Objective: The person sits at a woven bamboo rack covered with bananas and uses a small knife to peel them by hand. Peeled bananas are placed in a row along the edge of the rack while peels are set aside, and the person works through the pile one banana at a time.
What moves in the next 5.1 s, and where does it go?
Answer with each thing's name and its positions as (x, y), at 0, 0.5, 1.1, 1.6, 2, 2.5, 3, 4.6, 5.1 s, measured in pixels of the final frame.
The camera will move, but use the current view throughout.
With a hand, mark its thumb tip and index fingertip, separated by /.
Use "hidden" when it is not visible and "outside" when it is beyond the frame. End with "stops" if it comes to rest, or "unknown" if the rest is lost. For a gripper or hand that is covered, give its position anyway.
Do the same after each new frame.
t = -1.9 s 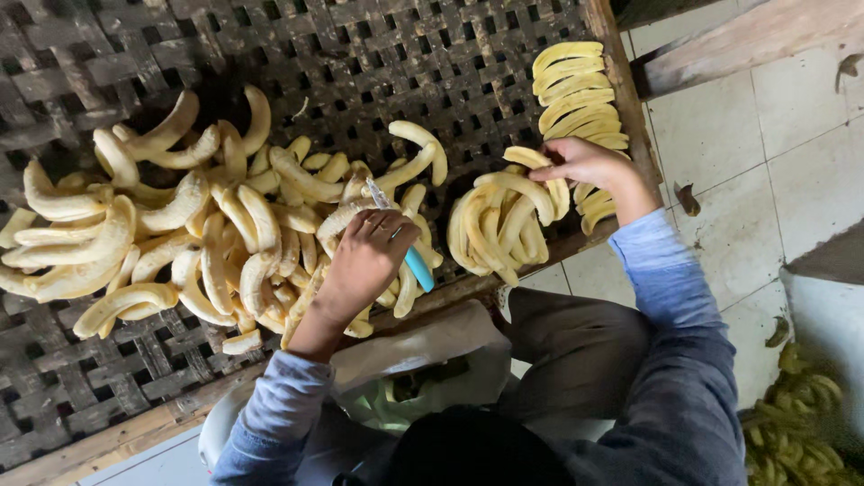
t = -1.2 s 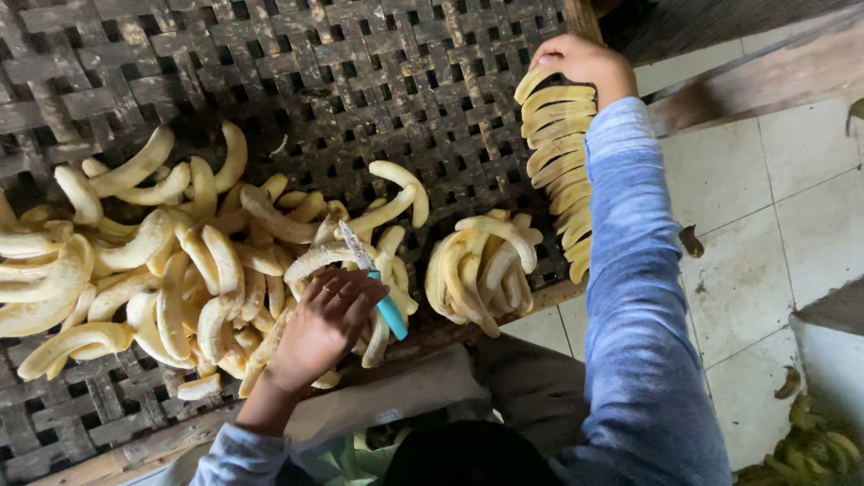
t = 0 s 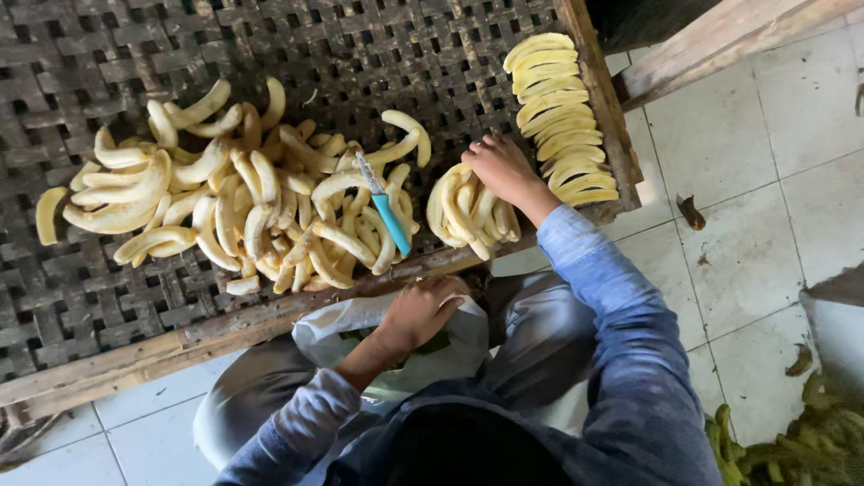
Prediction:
peeled banana slice: (466, 175) (503, 111) (520, 3) stops
peeled banana slice: hidden hidden hidden hidden (432, 186) (426, 185) hidden outside outside
left hand: (461, 302)/(463, 291) (449, 244)/(451, 232) (423, 207)/(429, 196) (409, 197)/(412, 187) (385, 163)/(389, 155) (395, 176)/(399, 168) (387, 175)/(389, 158) (481, 164)/(461, 144) (479, 156)/(469, 135)
right hand: (484, 168)/(473, 162) (501, 88)/(503, 64) outside (470, 105)/(471, 100) (449, 228)/(445, 178) (455, 204)/(435, 177) (425, 227)/(415, 204) (507, 62)/(497, 51) unknown

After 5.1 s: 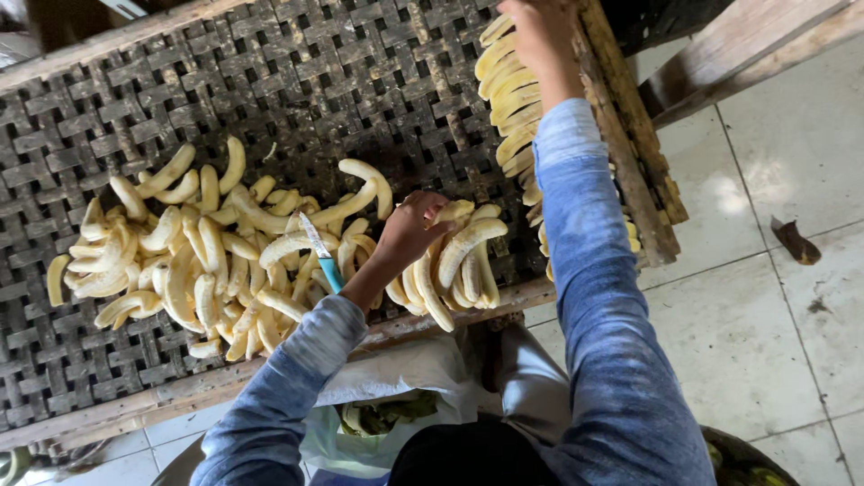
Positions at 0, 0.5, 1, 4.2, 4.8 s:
left hand: (455, 226)/(445, 202) (447, 233)/(443, 202) (414, 247)/(413, 227) (447, 192)/(435, 199) (396, 215)/(404, 205)

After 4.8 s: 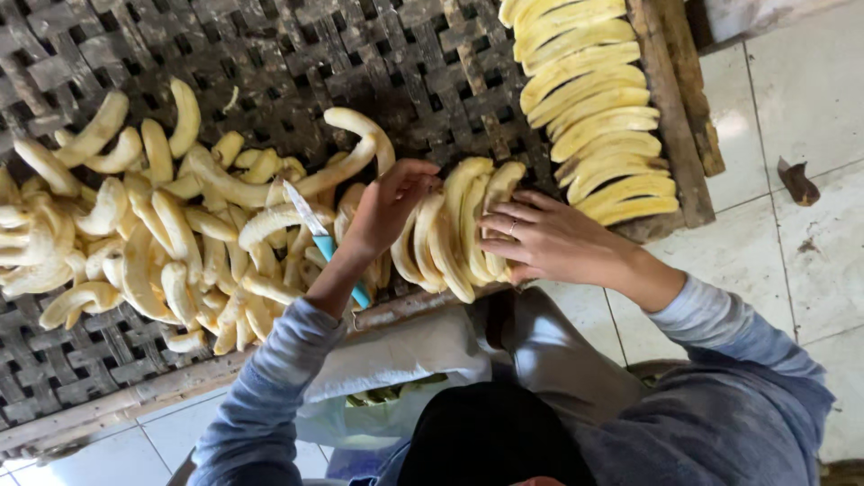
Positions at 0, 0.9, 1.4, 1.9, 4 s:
left hand: (425, 184)/(432, 172) (425, 78)/(419, 67) (453, 127)/(450, 116) (467, 161)/(461, 156) (412, 107)/(356, 15)

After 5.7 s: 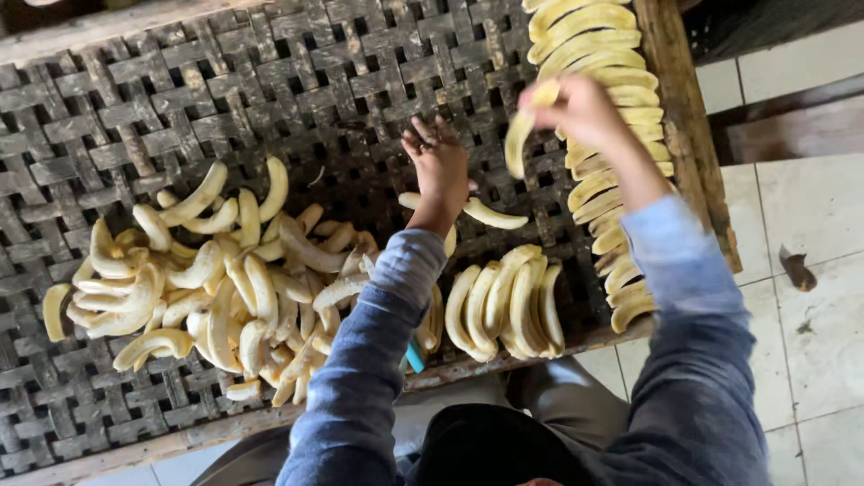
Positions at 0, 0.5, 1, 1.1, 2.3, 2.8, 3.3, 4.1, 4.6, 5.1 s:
peeled banana slice: (521, 130) (536, 50) outside hidden hidden hidden hidden hidden hidden hidden
peeled banana slice: (494, 217) (494, 217) (494, 217) (494, 217) (535, 95) hidden hidden hidden hidden hidden
left hand: (473, 188)/(432, 115) (466, 170)/(436, 107) (457, 159)/(434, 104) (458, 160)/(435, 106) (467, 173)/(436, 106) (468, 171)/(436, 109) (455, 153)/(436, 97) (487, 231)/(470, 186) (441, 391)/(434, 362) (486, 314)/(450, 291)

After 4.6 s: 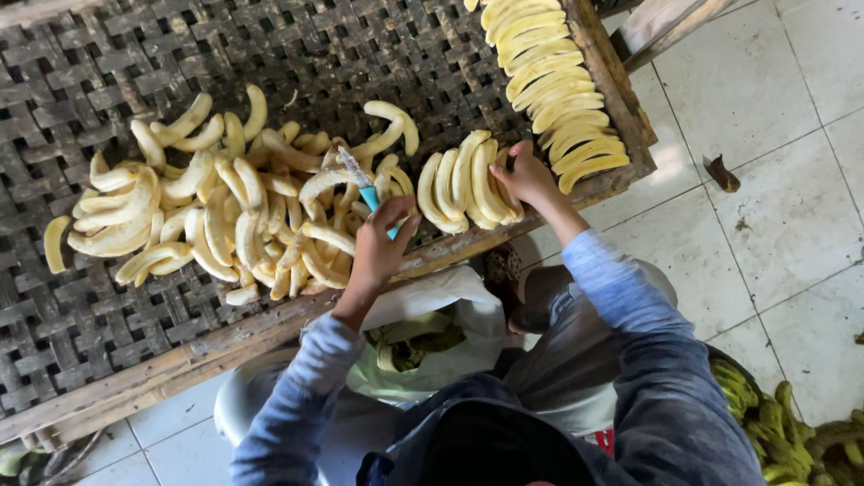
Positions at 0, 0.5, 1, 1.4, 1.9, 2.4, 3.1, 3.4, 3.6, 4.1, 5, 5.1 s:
bunch of sliced peeled bananas: (467, 184) (467, 183) (462, 184) (454, 181) (452, 174) (393, 115) (359, 113) stops
peeled banana slice: hidden hidden hidden hidden hidden hidden (417, 110) (434, 185) (457, 195) (511, 194) (519, 169) (525, 164)
peeled banana slice: hidden hidden hidden hidden hidden hidden (409, 113) (417, 192) (439, 211) (426, 219) stops
left hand: (417, 219)/(409, 199) (450, 172)/(418, 170) (455, 160)/(422, 190) (458, 162)/(442, 179) (452, 161)/(438, 161) (390, 112)/(391, 114) (363, 174)/(357, 153) (431, 196)/(439, 186) (445, 201)/(450, 197) (429, 211)/(435, 206) (425, 216)/(418, 207) (426, 216)/(420, 207)
right hand: (487, 162)/(515, 147) (489, 162)/(497, 182) (477, 165)/(478, 176) (460, 180)/(462, 171) (462, 185)/(454, 175) (397, 131)/(384, 117) (409, 119)/(417, 106) (437, 200)/(441, 187) (458, 212)/(460, 198) (525, 190)/(519, 179) (530, 172)/(526, 161) (530, 166)/(526, 155)

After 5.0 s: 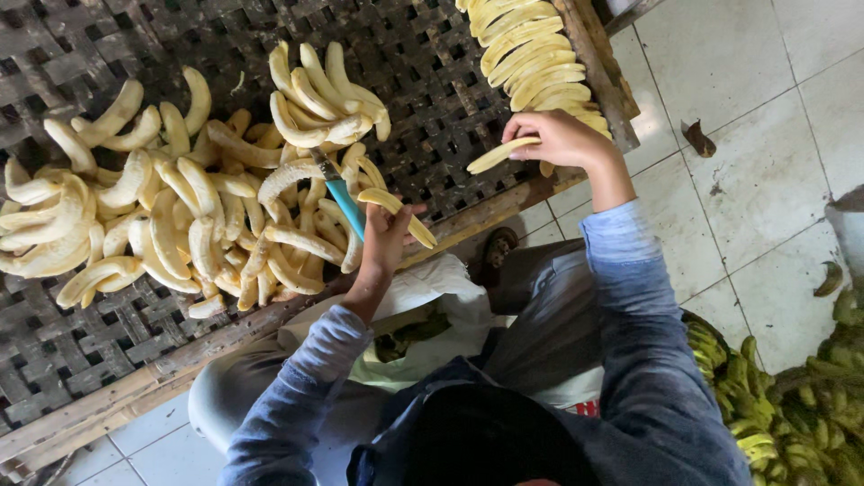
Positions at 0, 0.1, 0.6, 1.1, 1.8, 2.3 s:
peeled banana slice: (501, 153) (507, 148) (435, 141) (439, 142) (439, 142) (435, 147)
peeled banana slice: (401, 212) (402, 213) (417, 212) (487, 188) (496, 183) (492, 182)
left hand: (405, 208)/(396, 198) (406, 209)/(398, 198) (412, 203)/(419, 193) (427, 218)/(416, 197) (426, 216)/(426, 205) (427, 211)/(427, 200)
right hand: (513, 159)/(508, 146) (513, 153)/(509, 141) (448, 132)/(454, 115) (493, 185)/(484, 180) (506, 177)/(500, 171) (453, 141)/(442, 122)

